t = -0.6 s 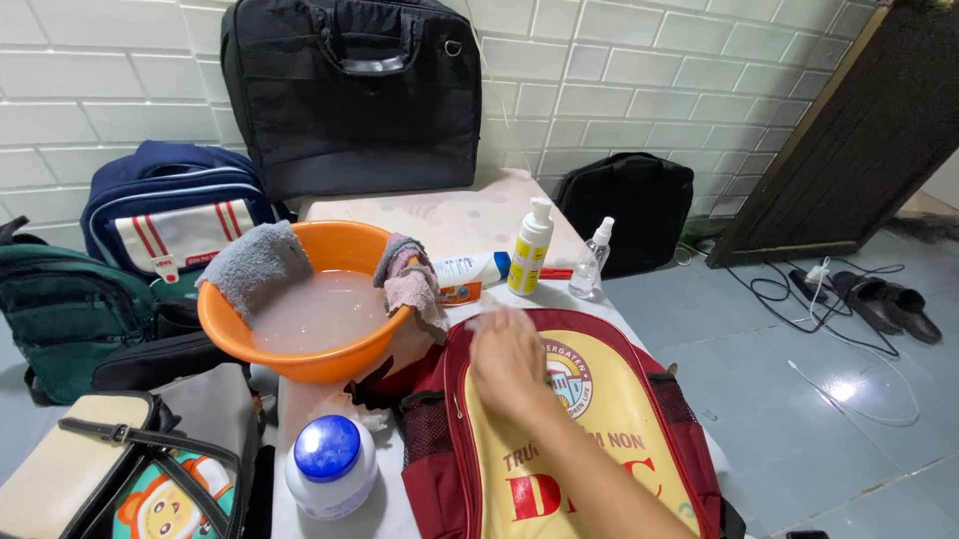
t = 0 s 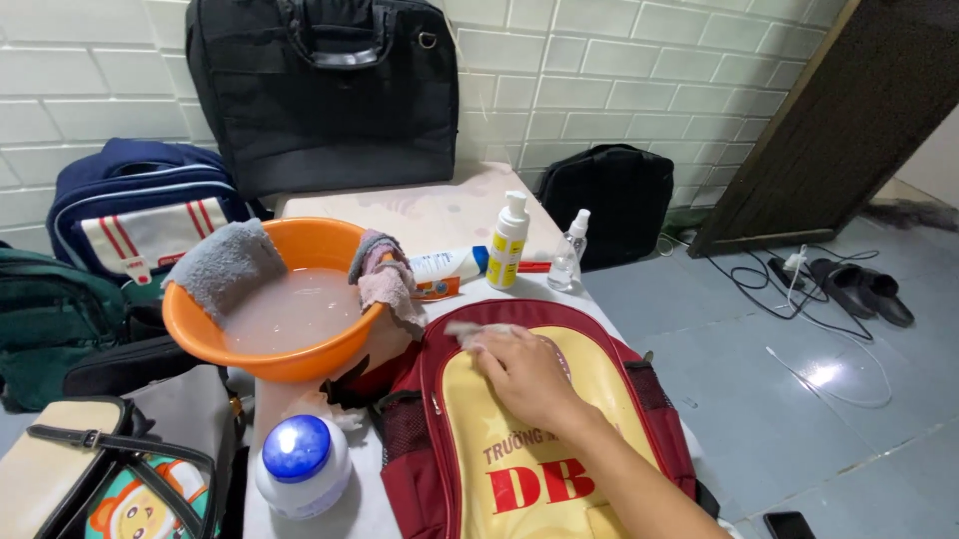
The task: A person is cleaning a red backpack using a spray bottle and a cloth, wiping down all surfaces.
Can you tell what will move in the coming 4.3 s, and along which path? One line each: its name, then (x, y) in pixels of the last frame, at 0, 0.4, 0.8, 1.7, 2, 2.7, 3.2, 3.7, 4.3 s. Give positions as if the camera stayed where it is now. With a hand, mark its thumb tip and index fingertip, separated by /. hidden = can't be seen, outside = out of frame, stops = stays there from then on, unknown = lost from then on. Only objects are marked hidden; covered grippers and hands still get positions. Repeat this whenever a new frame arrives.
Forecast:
red and yellow backpack: hidden (563, 438) (558, 430) (536, 423) (537, 428) (539, 433) (552, 437) (578, 457) (578, 457)
white wiping cloth: (477, 332) (673, 269) (579, 313) (507, 308) (521, 307) (547, 318) (442, 368) (520, 424) (515, 449)
right hand: (482, 349)/(478, 351) (686, 291)/(666, 283) (579, 344)/(557, 328) (470, 355)/(462, 332) (489, 335)/(498, 330) (512, 363)/(513, 316) (482, 366)/(447, 340) (575, 382)/(524, 361) (559, 440)/(540, 413)

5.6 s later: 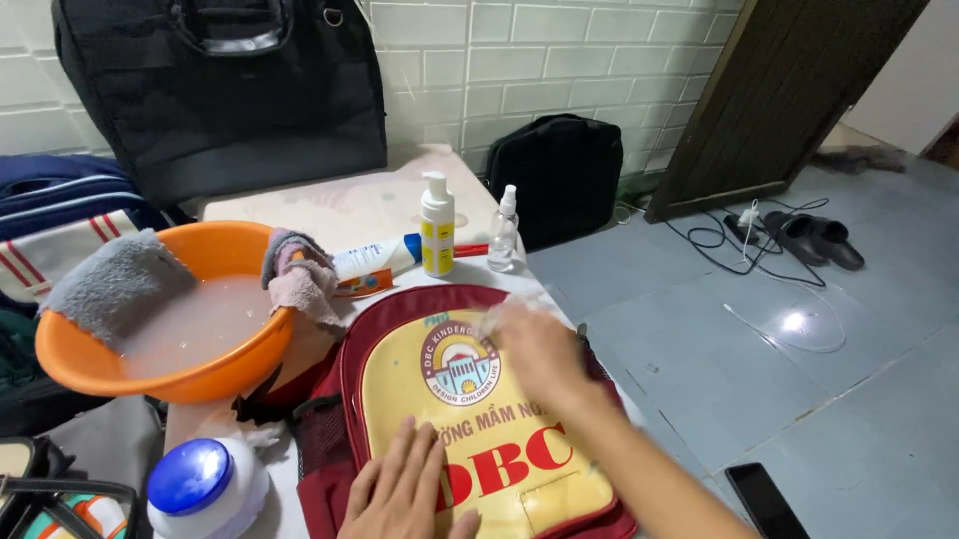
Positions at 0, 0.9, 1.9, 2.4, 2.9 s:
white wiping cloth: (512, 311) (432, 385) (710, 313) (534, 490) (690, 485)
left hand: (470, 510)/(435, 444) (390, 500)/(374, 467) outside/(374, 467) outside/(370, 468) (544, 498)/(545, 469)
right hand: (513, 325)/(509, 307) (442, 474)/(410, 429) (708, 319)/(687, 285) outside/(489, 513) (726, 499)/(703, 474)

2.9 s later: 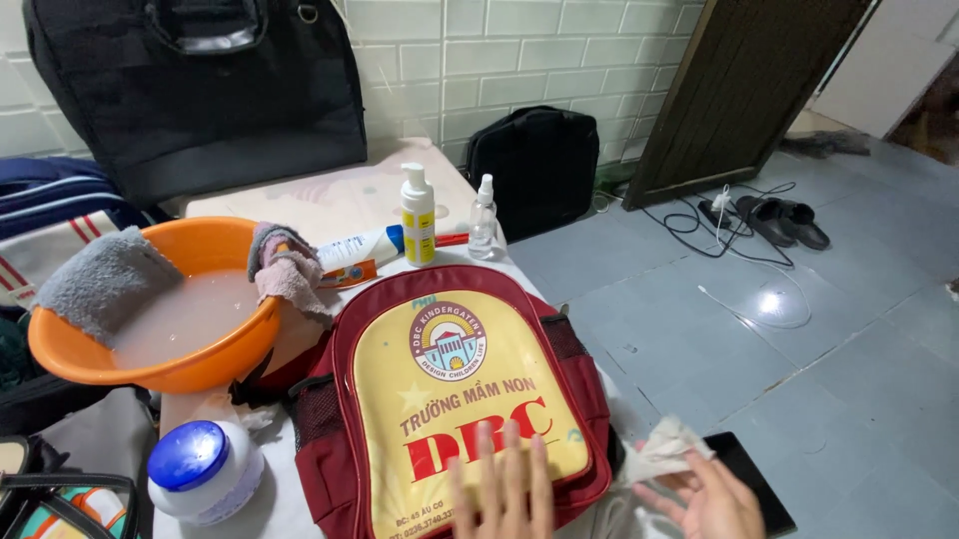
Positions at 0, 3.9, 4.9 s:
red and yellow backpack: (453, 404) (452, 387) (437, 389)
white wiping cloth: (662, 451) (525, 307) (485, 413)
left hand: (528, 468)/(527, 439) (494, 479)/(441, 411) (404, 470)/(372, 412)
right hand: (695, 460)/(674, 441) (485, 356)/(502, 307) (479, 476)/(466, 432)

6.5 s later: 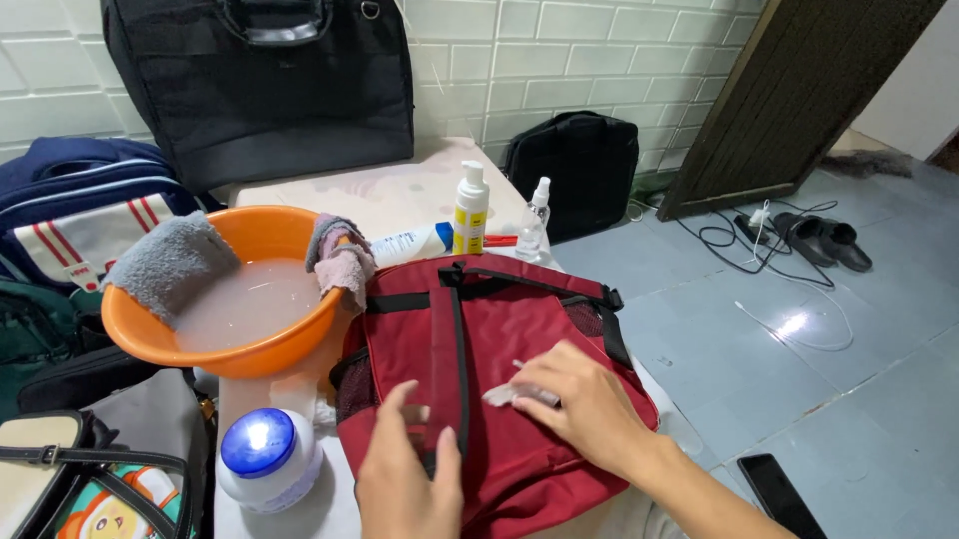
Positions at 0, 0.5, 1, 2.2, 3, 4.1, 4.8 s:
red and yellow backpack: (494, 389) (494, 374) (473, 380) (487, 380) (485, 382) (515, 378) (515, 378)
white wiping cloth: (517, 392) (415, 445) (408, 332) (372, 376) (539, 347) (478, 400) (493, 394)
left hand: (446, 445)/(413, 391) (526, 495)/(480, 426) (492, 505)/(416, 456) (487, 507)/(401, 470) (571, 508)/(522, 450) (465, 440)/(453, 444) (469, 438)/(444, 386)
right hand: (516, 404)/(513, 393) (457, 426)/(439, 404) (433, 356)/(424, 344) (379, 404)/(376, 399) (555, 318)/(524, 316) (506, 392)/(465, 381) (504, 401)/(463, 362)

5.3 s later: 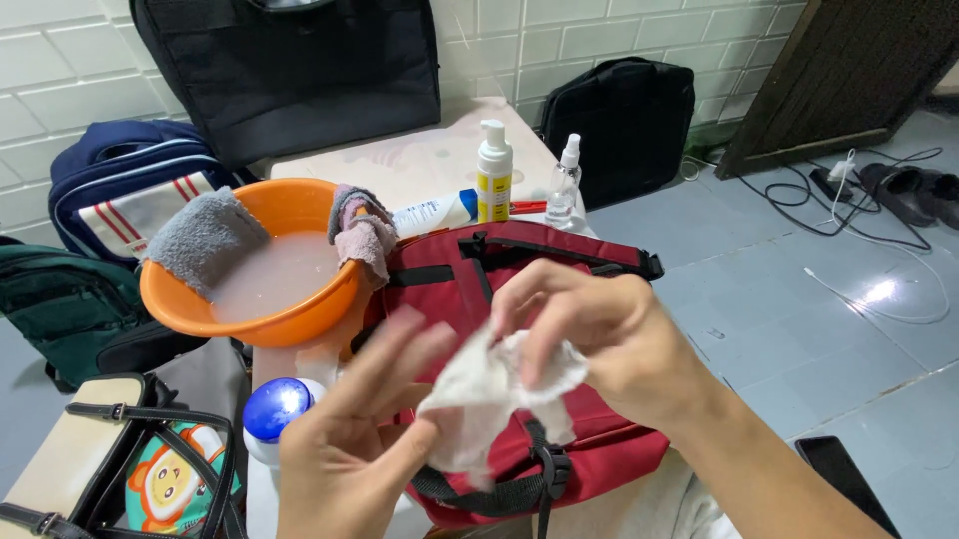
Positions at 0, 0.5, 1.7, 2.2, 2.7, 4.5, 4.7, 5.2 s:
red and yellow backpack: (509, 371) (509, 371) (520, 355) (517, 356) (514, 357) (509, 356) (516, 352) (515, 351)
white wiping cloth: (494, 389) (494, 413) (399, 263) (406, 251) (400, 283) (546, 262) (454, 281) (476, 360)
left hand: (430, 426)/(397, 321) (462, 409)/(469, 375) (486, 449)/(487, 443) unknown
right hand: (539, 378)/(536, 381) (587, 436)/(501, 404) (362, 332)/(382, 288) (362, 306)/(389, 267) (405, 331)/(400, 307) (573, 275)/(547, 244) (474, 295)/(454, 293) (515, 399)/(468, 362)

